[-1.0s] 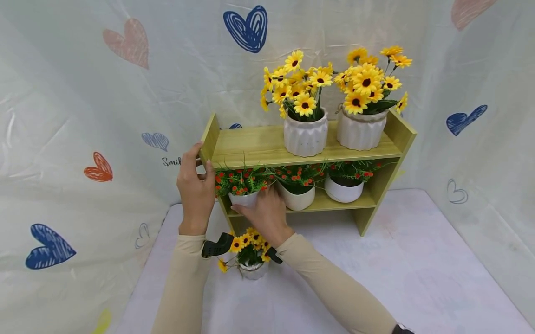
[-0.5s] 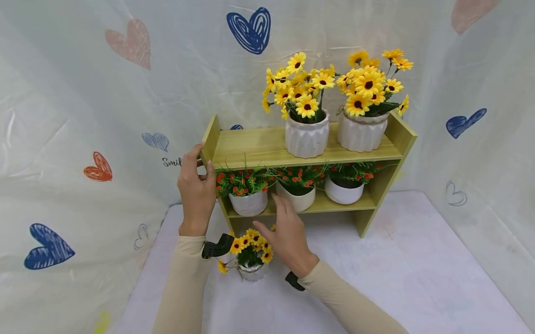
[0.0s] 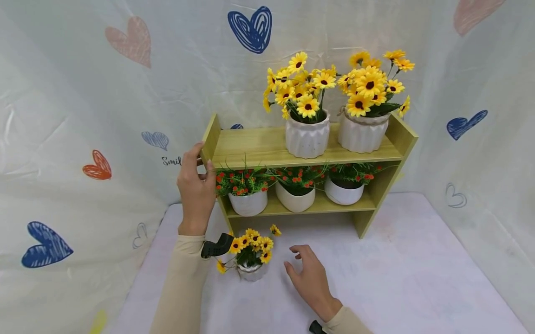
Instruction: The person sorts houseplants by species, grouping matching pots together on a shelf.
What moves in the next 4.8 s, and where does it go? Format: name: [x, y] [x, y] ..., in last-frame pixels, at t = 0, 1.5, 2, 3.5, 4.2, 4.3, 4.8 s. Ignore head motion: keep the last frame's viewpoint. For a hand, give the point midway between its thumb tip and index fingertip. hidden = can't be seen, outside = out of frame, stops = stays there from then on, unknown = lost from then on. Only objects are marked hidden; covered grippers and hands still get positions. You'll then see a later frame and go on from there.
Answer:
white ribbed pot of yellow sunflowers: [251, 260] [251, 260] [254, 262] [278, 164] [227, 114] [225, 115] [232, 120]
right hand: [284, 259] [246, 262] [249, 266] [274, 172] [227, 124] [226, 127] [233, 127]

